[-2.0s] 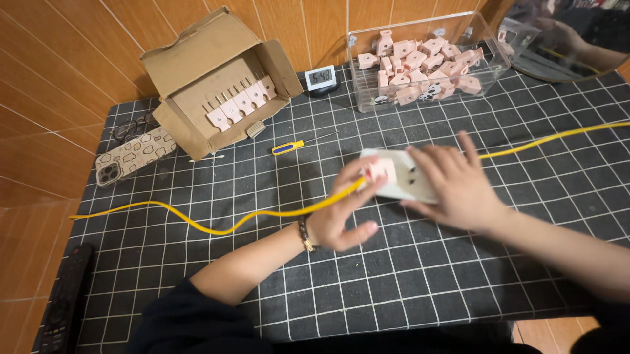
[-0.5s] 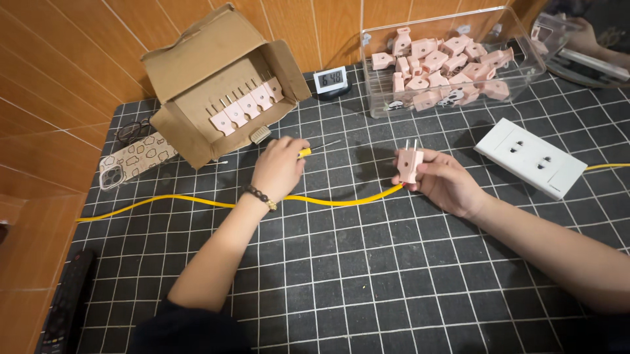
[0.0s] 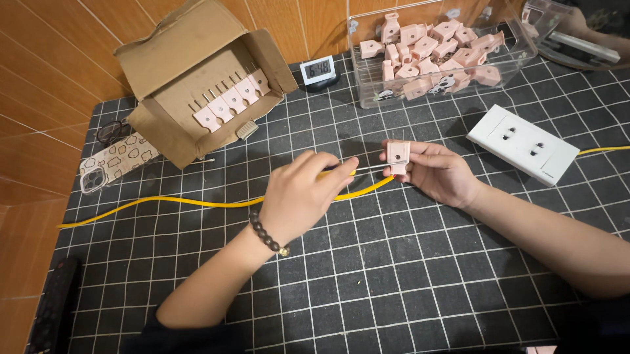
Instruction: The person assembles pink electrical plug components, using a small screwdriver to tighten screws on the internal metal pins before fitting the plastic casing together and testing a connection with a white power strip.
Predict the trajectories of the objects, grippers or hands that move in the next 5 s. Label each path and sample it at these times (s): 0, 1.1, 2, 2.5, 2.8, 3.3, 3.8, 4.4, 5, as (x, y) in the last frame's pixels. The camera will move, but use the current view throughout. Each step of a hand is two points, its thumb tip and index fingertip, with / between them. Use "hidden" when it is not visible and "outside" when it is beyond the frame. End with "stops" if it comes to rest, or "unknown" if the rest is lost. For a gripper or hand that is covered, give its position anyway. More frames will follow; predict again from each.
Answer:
yellow and blue screwdriver: (348, 172) (343, 166) (338, 160) (339, 166) (340, 166) (334, 163) (339, 161) (339, 162) (339, 166)
left hand: (345, 177)/(355, 163) (343, 166)/(348, 155) (334, 162)/(344, 151) (333, 159)/(339, 153) (335, 160)/(341, 155) (335, 161)/(339, 150) (334, 163)/(344, 148) (339, 168)/(345, 149) (337, 165)/(343, 158)
right hand: (412, 157)/(382, 141) (400, 158)/(387, 138) stops

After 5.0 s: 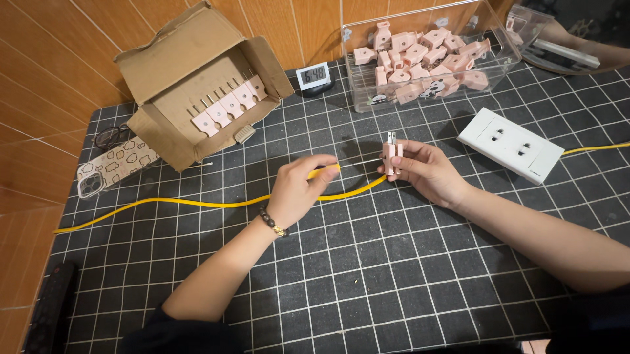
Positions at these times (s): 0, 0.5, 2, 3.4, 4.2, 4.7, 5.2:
yellow and blue screwdriver: (334, 168) (331, 159) (345, 215) (340, 175) (341, 186) (349, 201) (337, 168)
pink plug body half: (396, 159) (405, 160) (441, 139) stops
pink plug cover half: (387, 159) (393, 158) (417, 136) stops
metal plug pin: hidden hidden (388, 150) (391, 155) (391, 152) (390, 145) (362, 147)
left hand: (331, 167)/(337, 161) (324, 160)/(331, 150) (355, 207)/(357, 186) (338, 173)/(342, 165) (354, 194)/(344, 178) (347, 203)/(350, 193) (340, 177)/(343, 162)
right hand: (389, 158)/(379, 145) (392, 155)/(388, 146) (392, 155)/(388, 148) (396, 154)/(392, 150) (396, 150)/(391, 147) (403, 142)/(398, 136) (399, 152)/(391, 148)

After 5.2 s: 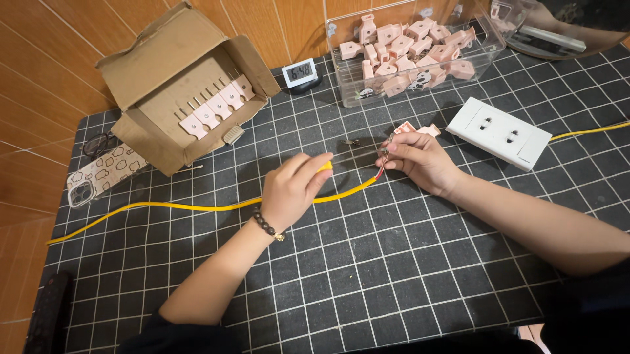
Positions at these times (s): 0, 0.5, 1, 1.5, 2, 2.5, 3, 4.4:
yellow cable: (217, 208) (215, 208) (215, 210) (214, 210) (216, 208) (190, 196) (153, 179) (153, 179)
yellow and blue screwdriver: (327, 165) (326, 164) (327, 164) (327, 170) (337, 187) (313, 163) (351, 219) (347, 223)
pink plug body half: (429, 131) (429, 131) (429, 131) (429, 131) (429, 131) (429, 131) (429, 131) (372, 201)
metal plug pin: (385, 150) (385, 151) (384, 155) (383, 156) (386, 150) (388, 150) (365, 203) (368, 199)
left hand: (330, 174)/(332, 158) (324, 169)/(335, 156) (324, 165)/(331, 150) (323, 165)/(330, 162) (344, 195)/(339, 179) (308, 172)/(308, 157) (345, 200)/(361, 193) (350, 198)/(356, 195)
right hand: (389, 145)/(381, 142) (389, 148)/(383, 145) (385, 149)/(382, 147) (383, 149)/(381, 147) (388, 143)/(383, 142) (391, 140)/(388, 141) (364, 201)/(357, 200) (366, 215)/(372, 223)

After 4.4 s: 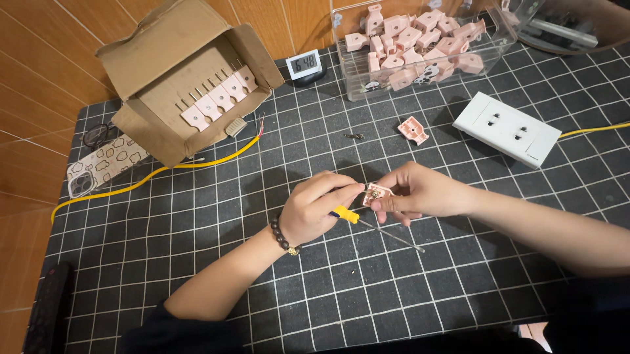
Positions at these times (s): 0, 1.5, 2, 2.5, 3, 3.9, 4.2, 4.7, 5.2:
yellow and blue screwdriver: (350, 216) (338, 167) (344, 165) (344, 168) (343, 169) (328, 154) (314, 147) (315, 157) (332, 173)
pink plug body half: (377, 195) (396, 146) (395, 152) (394, 151) (392, 153) (396, 140) (394, 135) (380, 141) (387, 139)
metal plug pin: (354, 137) (354, 137) (354, 137) (354, 137) (354, 137) (354, 137) (354, 137) (342, 145) (341, 151)
metal plug pin: (372, 193) (385, 142) (386, 148) (385, 147) (383, 149) (392, 126) (391, 118) (375, 126) (385, 123)
left hand: (354, 191)/(360, 189) (334, 166)/(339, 165) (339, 172)/(346, 169) (344, 175)/(346, 164) (341, 175)/(341, 165) (331, 160)/(331, 148) (322, 147)/(319, 140) (329, 155)/(331, 147) (334, 173)/(341, 162)
right hand: (370, 209)/(375, 217) (385, 151)/(392, 169) (386, 157)/(384, 159) (385, 155)/(385, 160) (384, 156)/(385, 164) (390, 132)/(385, 152) (394, 123)/(387, 145) (376, 127)/(366, 148) (386, 128)/(373, 146)

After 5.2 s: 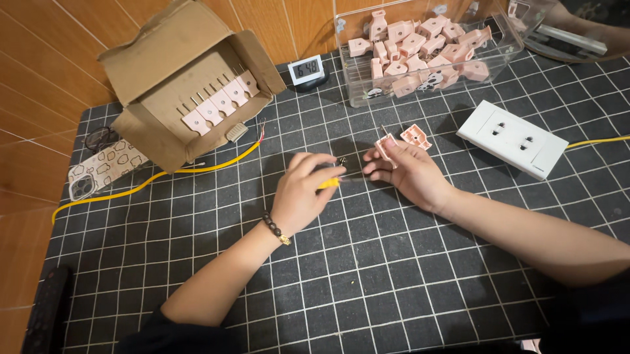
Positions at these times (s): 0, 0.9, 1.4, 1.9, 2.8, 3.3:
yellow and blue screwdriver: (332, 182) (327, 189) (336, 197) (312, 158) (319, 173) (325, 176)
pink plug body half: (387, 149) (367, 182) (368, 193) (373, 165) (380, 159) (379, 159)
metal plug pin: (341, 160) (349, 183) (354, 193) (366, 158) (373, 148) (371, 149)
metal plug pin: (386, 133) (358, 167) (356, 180) (372, 150) (382, 146) (380, 147)
left hand: (333, 182)/(341, 171) (340, 183)/(348, 181) (342, 187)/(351, 190) (326, 161)/(322, 140) (327, 167)/(320, 168) (331, 177)/(326, 173)
right hand: (386, 138)/(373, 155) (365, 170)/(360, 190) (360, 187)/(361, 205) (369, 162)/(365, 179) (376, 155)/(368, 163) (375, 157)/(368, 163)

